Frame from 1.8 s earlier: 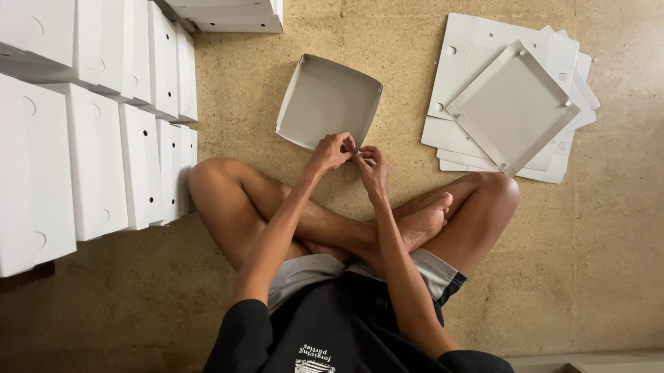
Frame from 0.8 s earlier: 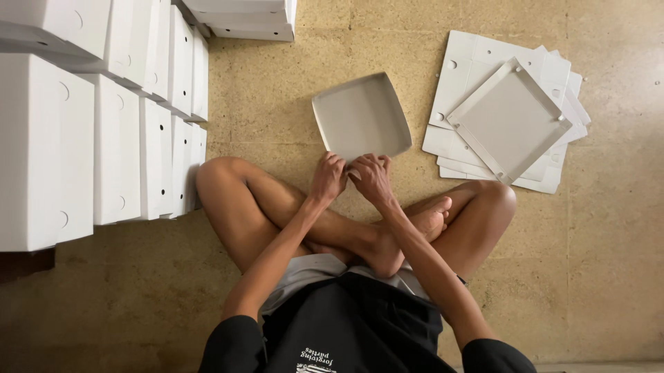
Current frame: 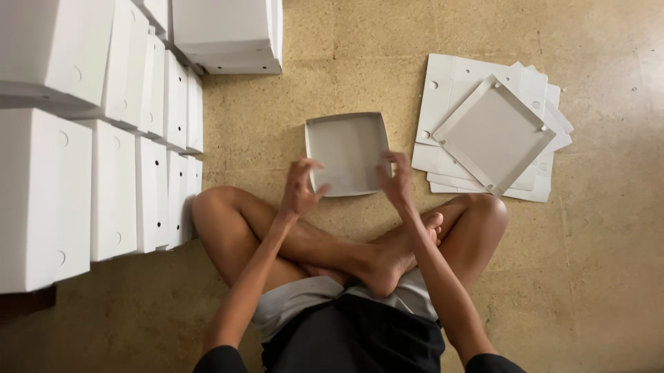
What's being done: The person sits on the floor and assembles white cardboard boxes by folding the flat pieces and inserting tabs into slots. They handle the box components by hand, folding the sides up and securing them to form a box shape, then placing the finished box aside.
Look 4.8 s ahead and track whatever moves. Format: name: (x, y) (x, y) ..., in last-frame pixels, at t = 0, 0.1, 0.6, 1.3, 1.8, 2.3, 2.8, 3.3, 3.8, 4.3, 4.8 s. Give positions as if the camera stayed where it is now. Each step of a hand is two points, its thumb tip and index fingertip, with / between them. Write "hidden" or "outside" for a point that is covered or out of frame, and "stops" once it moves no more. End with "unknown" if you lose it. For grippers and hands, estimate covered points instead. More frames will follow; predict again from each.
assembled white cardboard box tray: (347, 154) (347, 154) (346, 157) (339, 54) stops
white cardboard box blank with holes and tabs: (456, 95) (456, 95) (456, 95) (456, 95) (456, 95) (456, 95) (456, 108) (464, 120) (487, 116) (513, 77) (448, 147)
shallow white cardboard box lid: (493, 136) (493, 136) (493, 136) (493, 136) (493, 136) (496, 140) (493, 141) (512, 148) (539, 162) (548, 166) (545, 164)
left hand: (331, 184)/(322, 168) (310, 162)/(295, 145) (310, 166)/(309, 147) (322, 83)/(304, 56) (319, 87)/(313, 66) (427, 162)/(406, 143) (434, 157)/(422, 143) (427, 154)/(422, 145) (456, 150)/(431, 131) (486, 99)/(505, 63) (461, 211)/(512, 202)
right hand: (380, 165)/(384, 153) (395, 159)/(407, 146) (387, 173)/(383, 160) (377, 89)/(380, 74) (375, 84)/(386, 72) (439, 157)/(456, 133) (450, 174)/(456, 146) (480, 181)/(481, 159) (489, 168)/(510, 170) (501, 162)/(519, 158) (494, 138)/(476, 143)

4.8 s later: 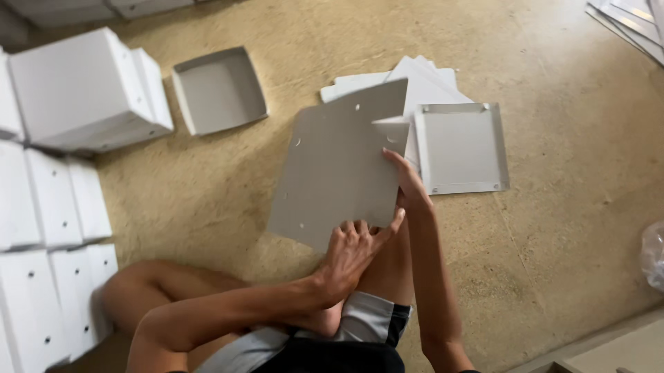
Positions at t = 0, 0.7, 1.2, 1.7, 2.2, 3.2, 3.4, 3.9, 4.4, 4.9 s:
white cardboard box blank with holes and tabs: (340, 168) (282, 188) (274, 180) (275, 177) (270, 182) (266, 184) (268, 197) (271, 193) (268, 191) (269, 184)
left hand: (364, 232)/(404, 212) (251, 265)/(243, 224) (248, 242)/(243, 241) (231, 239)/(232, 231) (228, 225)/(237, 227) (233, 229)/(219, 214) (223, 261)/(189, 228) (238, 236)/(224, 213) (301, 270)/(297, 237) (290, 254)/(294, 233)
right hand: (382, 146)/(378, 151) (326, 162)/(338, 152) (319, 232)/(307, 216) (335, 222)/(320, 210) (321, 208)/(301, 200) (323, 217)/(298, 187) (340, 230)/(319, 230) (324, 206)/(335, 178) (321, 199)/(334, 175) (326, 204)/(338, 174)

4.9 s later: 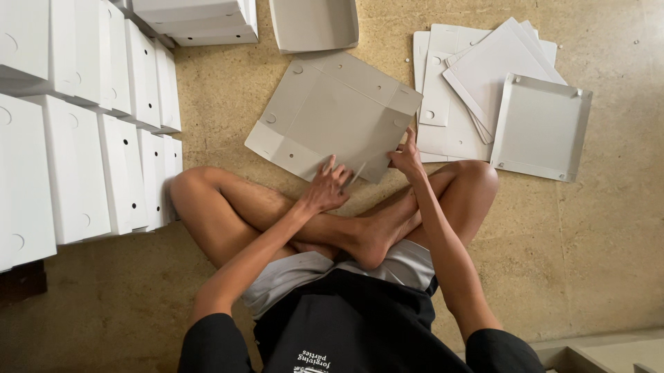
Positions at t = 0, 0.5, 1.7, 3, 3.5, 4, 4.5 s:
white cardboard box blank with holes and tabs: (335, 120) (333, 108) (328, 106) (324, 110) (321, 113) (320, 109) (319, 122)
left hand: (344, 192)/(351, 174) (352, 156)/(365, 136) (350, 160)/(365, 135) (358, 168)/(368, 142) (348, 158)/(355, 132) (350, 154)/(361, 113) (350, 104)/(347, 57)
right hand: (388, 153)/(406, 126) (365, 160)/(397, 129) (357, 158)/(376, 149) (371, 76)/(393, 79) (367, 110)/(364, 98) (366, 127)/(371, 122) (368, 125)/(369, 118)

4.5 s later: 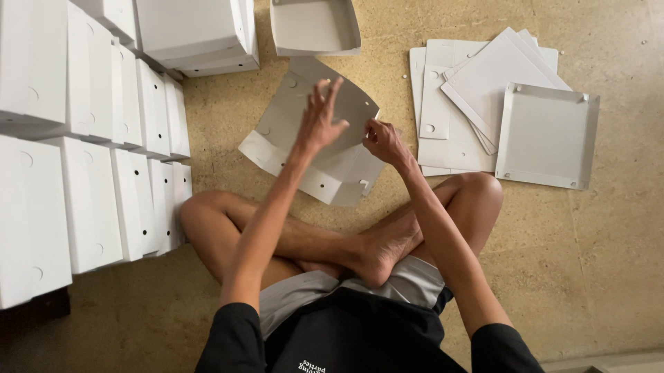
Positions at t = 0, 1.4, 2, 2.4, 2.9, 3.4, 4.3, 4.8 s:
white cardboard box blank with holes and tabs: (316, 140) (299, 142) (290, 139) (298, 138) (296, 135) (299, 135) (306, 139) (305, 142)
left hand: (345, 122)/(339, 77) (387, 139)/(370, 122) (343, 131)/(347, 115) (353, 135)/(358, 110) (347, 139)/(359, 112) (352, 138)/(360, 117) (369, 134)/(370, 135) (369, 136)/(373, 140)
right hand: (365, 140)/(366, 133) (373, 152)/(379, 139) (363, 147)/(366, 148) (372, 128)/(378, 132) (361, 125)/(373, 123) (360, 124)/(369, 124) (373, 130)/(376, 137) (370, 135)/(381, 133)

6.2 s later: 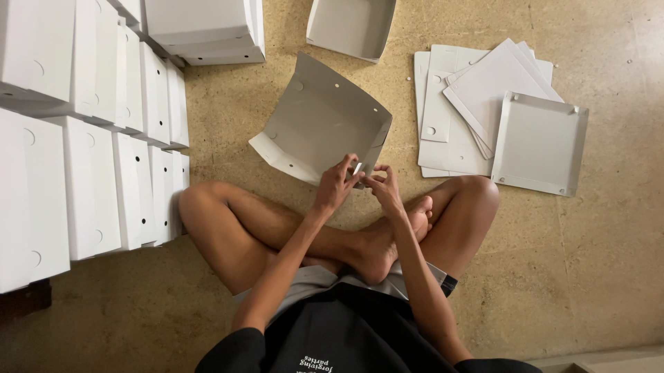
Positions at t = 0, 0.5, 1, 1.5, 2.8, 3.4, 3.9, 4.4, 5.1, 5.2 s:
white cardboard box blank with holes and tabs: (325, 124) (329, 119) (329, 121) (333, 122) (332, 126) (332, 127) (328, 138) (337, 134) (343, 133) (344, 133)
left hand: (363, 171)/(357, 161) (361, 156)/(360, 157) (363, 171)/(360, 167) (364, 170)/(362, 169) (364, 181)/(362, 174) (361, 177)/(370, 178) (282, 160)/(276, 151) (302, 173)/(285, 162) (291, 109)/(289, 104) (301, 116)/(298, 102)
right hand: (361, 177)/(374, 170) (361, 173)/(375, 172) (361, 175)/(378, 175) (365, 177)/(379, 179) (361, 178)/(366, 178) (367, 177)/(377, 175) (390, 159)/(398, 140) (307, 182)/(312, 182) (325, 165)/(328, 162) (324, 164)/(327, 158)

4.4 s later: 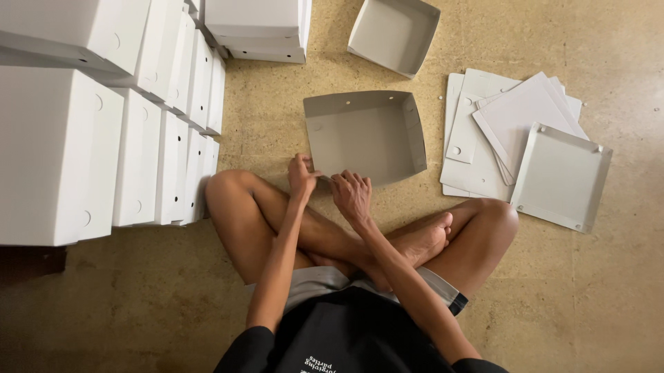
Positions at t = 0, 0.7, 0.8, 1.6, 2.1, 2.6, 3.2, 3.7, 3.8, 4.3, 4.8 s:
white cardboard box blank with holes and tabs: (364, 139) (370, 138) (372, 138) (370, 134) (371, 132) (380, 127) (392, 126) stops
left hand: (323, 172)/(309, 159) (322, 109)/(321, 104) (331, 117)/(330, 104) (329, 105)/(332, 96) (328, 130)/(295, 129) (340, 164)/(338, 152) (348, 154)/(346, 150) (362, 158)/(347, 152) (355, 160)/(342, 152) (357, 158)/(338, 154) (355, 157)/(335, 155)
right hand: (330, 181)/(334, 181) (349, 167)/(352, 165) (348, 165)/(352, 160) (346, 163)/(349, 156) (350, 171)/(352, 167) (354, 163)/(357, 154) (360, 158)/(358, 147) (366, 156)/(364, 152) stops

